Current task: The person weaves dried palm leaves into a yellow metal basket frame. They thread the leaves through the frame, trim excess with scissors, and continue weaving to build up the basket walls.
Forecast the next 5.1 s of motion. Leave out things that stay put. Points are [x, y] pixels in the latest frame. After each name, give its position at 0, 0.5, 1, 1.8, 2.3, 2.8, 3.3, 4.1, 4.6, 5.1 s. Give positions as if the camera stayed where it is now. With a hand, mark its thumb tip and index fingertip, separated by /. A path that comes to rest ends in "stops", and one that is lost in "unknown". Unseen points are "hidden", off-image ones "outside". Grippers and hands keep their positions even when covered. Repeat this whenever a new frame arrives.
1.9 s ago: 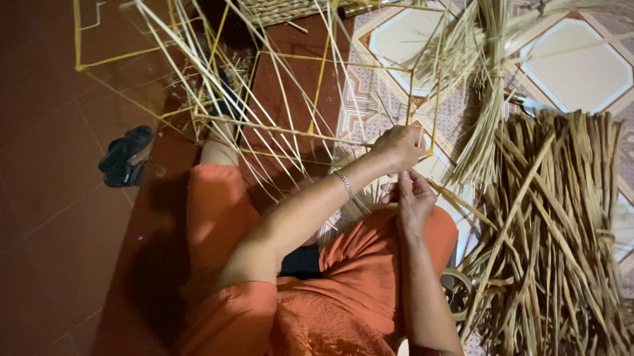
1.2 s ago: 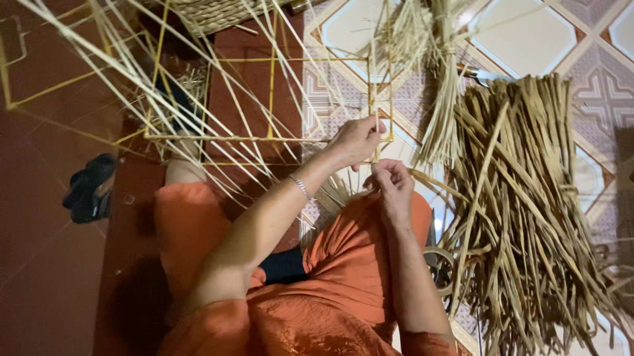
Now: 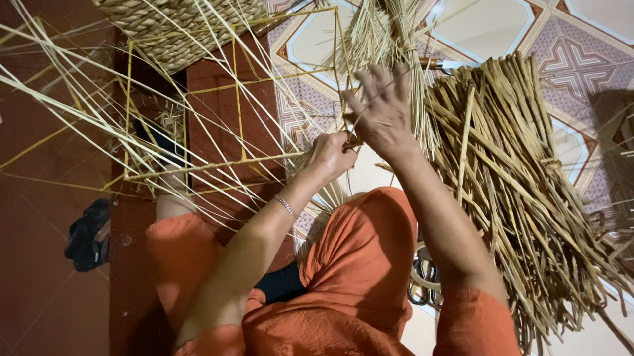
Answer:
yellow metal basket frame: [238, 99] [242, 95] [238, 94] [236, 94] [237, 95] [234, 92] [235, 89] [220, 93] stops
short dried palm leaf strip: [352, 141] [359, 154] [361, 142] [355, 138] [355, 166] [358, 159] [365, 157] [357, 183] [354, 185] [358, 165]
left hand: [349, 150]/[352, 147] [354, 152]/[350, 148] [356, 145]/[349, 125] [346, 144]/[350, 150] [352, 151]/[351, 144] [353, 139]/[352, 146] [355, 138]/[351, 144] [355, 171]/[351, 170] [351, 176]/[346, 170] [339, 156]/[350, 144]
right hand: [354, 111]/[347, 95] [357, 165]/[362, 158] [369, 140]/[372, 137] [372, 106]/[375, 103] [357, 162]/[358, 159] [363, 170]/[361, 174] [374, 166]/[372, 174] [362, 192]/[363, 186] [362, 178]/[356, 179] [368, 177]/[364, 168]

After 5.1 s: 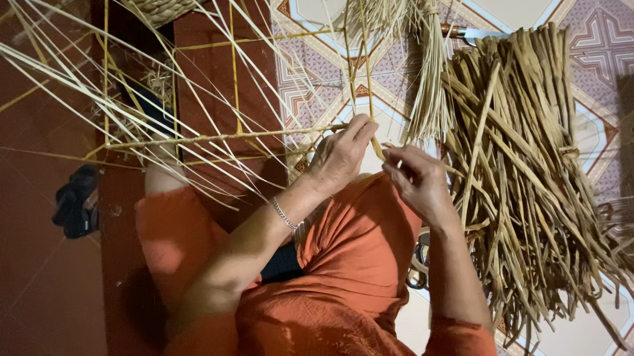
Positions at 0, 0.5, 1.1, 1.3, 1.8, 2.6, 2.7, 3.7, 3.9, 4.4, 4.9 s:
yellow metal basket frame: [236, 63] [244, 60] [252, 60] [250, 57] [251, 59] [255, 55] [256, 55] [254, 52] [252, 51] [245, 59] [241, 62]
short dried palm leaf strip: [377, 149] [376, 111] [377, 106] [373, 106] [379, 112] [392, 132] [386, 140] [379, 153] [377, 152] [379, 148] [381, 139]
left hand: [357, 139]/[372, 126] [372, 121]/[371, 106] [377, 122]/[373, 111] [375, 120]/[370, 109] [373, 122]/[372, 111] [378, 138]/[384, 109] [376, 137]/[383, 108] [366, 126]/[383, 116] [366, 124]/[388, 111] [294, 158]/[298, 150] [213, 201]/[214, 194]
right hand: [386, 164]/[383, 153] [383, 101]/[384, 92] [372, 96]/[374, 99] [371, 104]/[379, 92] [382, 115]/[384, 116] [407, 135]/[401, 141] [396, 138]/[394, 149] [380, 165]/[379, 180] [379, 168]/[378, 183] [364, 159]/[371, 148] [338, 149]/[340, 143]

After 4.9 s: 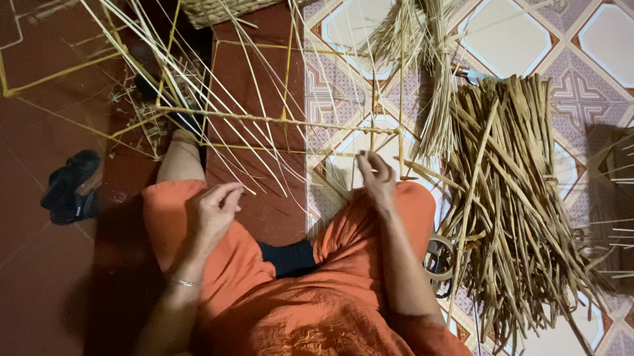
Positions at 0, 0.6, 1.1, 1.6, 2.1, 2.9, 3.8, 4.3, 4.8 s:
yellow metal basket frame: [287, 64] [284, 60] [286, 62] [285, 58] [274, 69] [280, 69] [292, 64] stops
short dried palm leaf strip: [401, 153] [414, 147] [418, 143] [421, 153] [417, 148] [399, 130] hidden hidden hidden
bunch of thin pale reeds: [208, 99] [208, 99] [208, 99] [208, 99] [208, 99] [208, 99] [188, 90] [194, 78] [244, 48]
left hand: [237, 192]/[239, 185] [387, 140]/[403, 121] [400, 139]/[396, 135] [408, 131]/[397, 133] [411, 130]/[391, 126] [250, 159]/[254, 159] [179, 116]/[165, 92] [219, 103]/[192, 60] [267, 97]/[239, 10]
right hand: [360, 158]/[361, 154] [413, 137]/[411, 136] [422, 131]/[414, 143] [414, 141]/[408, 147] [407, 139]/[399, 143] [409, 126]/[404, 136] [374, 106]/[376, 99] [370, 106]/[372, 89] [358, 102]/[357, 86]

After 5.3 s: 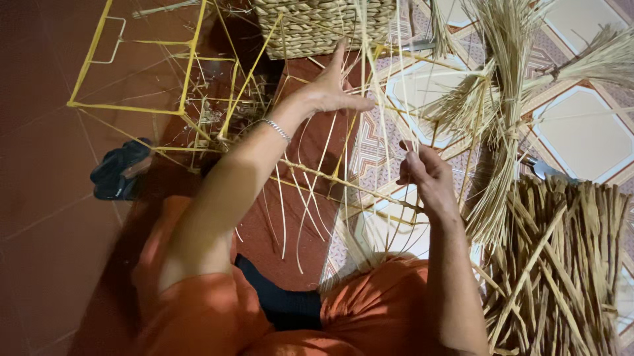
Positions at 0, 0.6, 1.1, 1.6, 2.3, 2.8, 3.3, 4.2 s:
yellow metal basket frame: [352, 114] [352, 114] [352, 114] [352, 114] [349, 118] [398, 106] [372, 146] [356, 146]
bunch of thin pale reeds: [357, 94] [366, 97] [377, 82] [376, 85] [363, 94] [395, 78] [415, 107] [395, 136]
left hand: [368, 109]/[339, 39] [393, 108]/[349, 54] [391, 95]/[377, 80] [394, 106]/[355, 68] [369, 98]/[365, 94] [393, 75]/[400, 63] [406, 108]/[413, 111] [372, 134]/[387, 98]
right hand: [408, 156]/[402, 153] [385, 151]/[387, 138] [407, 73]/[399, 89] [399, 70]/[393, 71] [463, 173]/[480, 159] [416, 230]/[418, 221] [343, 264]/[341, 258] [406, 141]/[408, 138]

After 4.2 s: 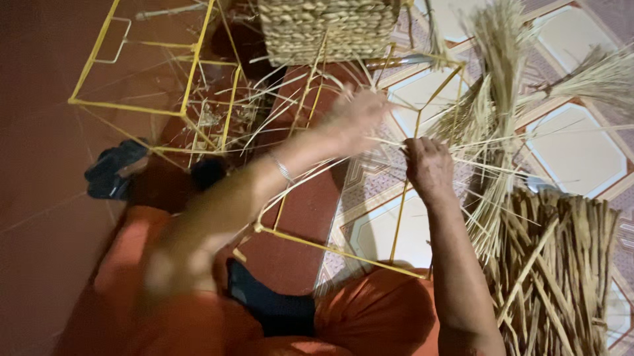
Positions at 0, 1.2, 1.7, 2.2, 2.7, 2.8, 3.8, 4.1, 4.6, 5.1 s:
yellow metal basket frame: [357, 153] [354, 148] [360, 151] [361, 149] [340, 163] [341, 161] [352, 150] [351, 147] [348, 143] [344, 142]
bunch of thin pale reeds: [396, 143] [391, 144] [399, 148] [402, 147] [387, 143] [390, 143] [378, 140] stops
left hand: [374, 143]/[391, 107] [347, 172]/[353, 168] [371, 151]/[387, 146] [381, 144]/[400, 130] [376, 145]/[374, 145] [375, 143]/[376, 143] [380, 142]/[375, 141] stops
right hand: [408, 150]/[410, 147] [413, 151]/[403, 144] [405, 153]/[398, 146] [407, 154]/[400, 144] [404, 155]/[401, 142] [400, 157]/[402, 143] [488, 264]/[495, 259] outside outside outside

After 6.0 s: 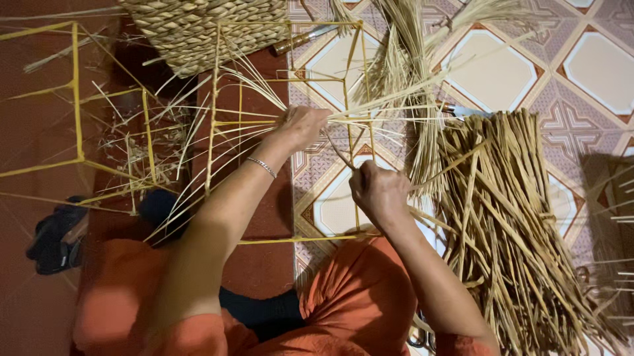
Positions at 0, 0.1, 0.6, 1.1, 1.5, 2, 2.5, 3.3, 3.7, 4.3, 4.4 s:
long dried palm leaf strip: [381, 183] [374, 175] [372, 163] [375, 135] [371, 132] [369, 132] [371, 132] [361, 125] [356, 119] [348, 118] [348, 118]
left hand: [317, 119]/[322, 125] [323, 118]/[331, 118] [314, 120]/[338, 117] [332, 114]/[325, 128] [325, 106]/[334, 106] [326, 104]/[318, 91] [330, 103]/[334, 98] [331, 104]/[334, 103] [330, 107]/[336, 104] [328, 116]/[329, 112] [328, 111]/[332, 106]
right hand: [359, 171]/[366, 179] [354, 162]/[362, 170] [341, 147]/[346, 148] [353, 98]/[360, 101] [347, 102]/[355, 102] [346, 105]/[356, 108] [343, 104]/[352, 105] [336, 109]/[347, 110] [328, 120]/[344, 108] [335, 117]/[337, 115] [332, 117]/[337, 114]

